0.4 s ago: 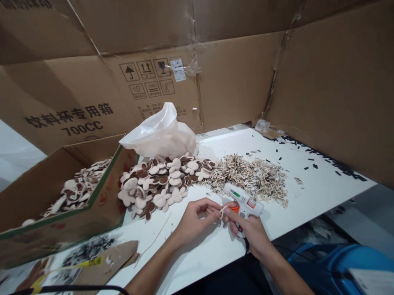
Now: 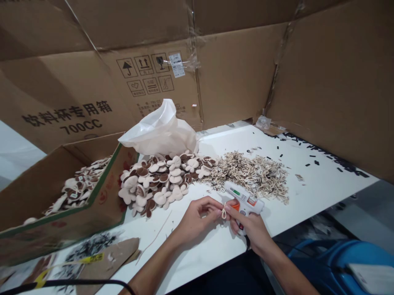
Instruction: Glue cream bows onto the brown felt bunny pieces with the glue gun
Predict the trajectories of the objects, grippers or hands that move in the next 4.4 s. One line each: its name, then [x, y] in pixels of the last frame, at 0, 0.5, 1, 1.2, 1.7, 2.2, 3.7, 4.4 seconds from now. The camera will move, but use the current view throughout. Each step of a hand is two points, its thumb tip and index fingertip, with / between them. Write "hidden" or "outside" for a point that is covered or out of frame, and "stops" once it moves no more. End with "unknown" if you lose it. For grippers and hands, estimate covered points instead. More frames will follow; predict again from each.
cream string bow: [224, 211] [225, 213] [225, 211] [225, 211] [222, 207] [211, 207] stops
left hand: [224, 211]/[226, 209] [225, 211]/[225, 205] [225, 213]/[222, 216] [224, 211]/[220, 215] [224, 209]/[221, 212] [216, 203]/[214, 199] [213, 209]/[213, 203] [215, 205]/[215, 202]
right hand: [227, 204]/[227, 212] [226, 206]/[228, 217] [227, 204]/[228, 211] [227, 204]/[227, 210] [225, 206]/[225, 213] [227, 203]/[226, 207] [223, 206]/[229, 201] [224, 210]/[225, 200]

